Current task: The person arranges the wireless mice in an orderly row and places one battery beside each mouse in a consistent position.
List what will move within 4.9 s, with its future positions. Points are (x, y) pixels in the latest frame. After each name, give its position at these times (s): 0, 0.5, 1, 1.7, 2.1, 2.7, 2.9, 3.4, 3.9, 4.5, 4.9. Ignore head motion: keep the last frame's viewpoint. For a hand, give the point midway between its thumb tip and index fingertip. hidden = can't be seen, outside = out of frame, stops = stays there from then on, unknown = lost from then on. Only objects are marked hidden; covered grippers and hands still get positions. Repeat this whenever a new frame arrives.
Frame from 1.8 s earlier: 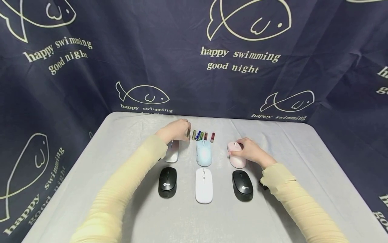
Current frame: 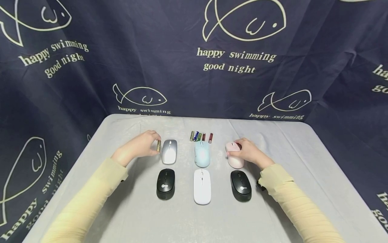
left hand: (162, 148) (158, 153) (159, 154) (159, 154) (160, 153) (162, 143) (165, 139) (175, 132) (187, 129) (195, 132) (196, 136)

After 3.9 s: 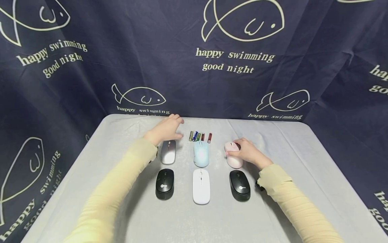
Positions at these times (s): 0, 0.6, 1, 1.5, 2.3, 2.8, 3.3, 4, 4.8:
gold battery: (191, 136) (191, 136) (191, 135) (191, 136) (189, 135) (186, 134) (185, 136) (180, 143) (167, 156)
left hand: (186, 129) (194, 132) (195, 136) (196, 137) (193, 136) (191, 135) (190, 137) (185, 143) (172, 157)

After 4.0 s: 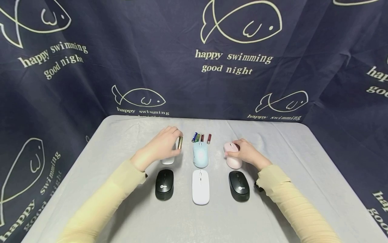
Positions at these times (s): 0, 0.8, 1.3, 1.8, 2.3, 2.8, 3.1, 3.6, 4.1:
gold battery: (179, 143) (166, 157) (158, 165) (153, 172) (150, 176) stops
left hand: (184, 143) (171, 157) (163, 166) (157, 174) (153, 179) (153, 180) (153, 180) (153, 179) (160, 168)

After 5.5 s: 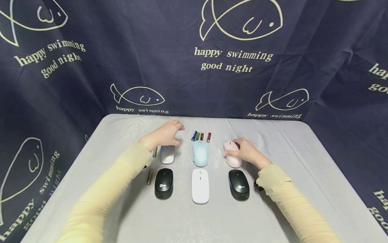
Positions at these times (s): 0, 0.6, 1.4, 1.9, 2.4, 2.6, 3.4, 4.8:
blue battery: (194, 136) (194, 136) (194, 136) (194, 136) (193, 135) (193, 135) (189, 142) (188, 152)
left hand: (185, 136) (194, 134) (199, 137) (197, 137) (196, 136) (196, 136) (192, 141) (192, 152)

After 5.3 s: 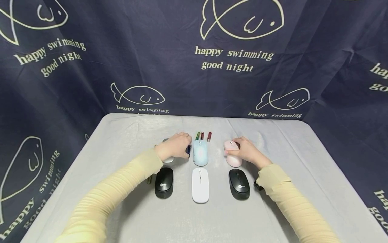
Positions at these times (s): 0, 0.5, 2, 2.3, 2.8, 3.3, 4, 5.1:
green battery: (198, 136) (198, 136) (198, 135) (198, 135) (197, 136) (195, 135) (191, 134) (188, 142)
left hand: (193, 150) (195, 141) (201, 137) (200, 137) (199, 137) (198, 137) (194, 135) (191, 143)

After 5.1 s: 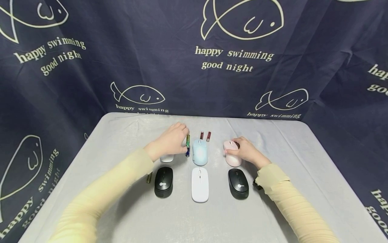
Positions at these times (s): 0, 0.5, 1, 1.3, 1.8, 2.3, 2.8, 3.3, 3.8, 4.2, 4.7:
green battery: (188, 141) (185, 152) (184, 163) (184, 170) (184, 180) stops
left hand: (190, 142) (187, 153) (187, 163) (187, 169) (187, 181) (186, 182) (187, 177) (194, 154) (205, 139) (207, 132) (206, 131)

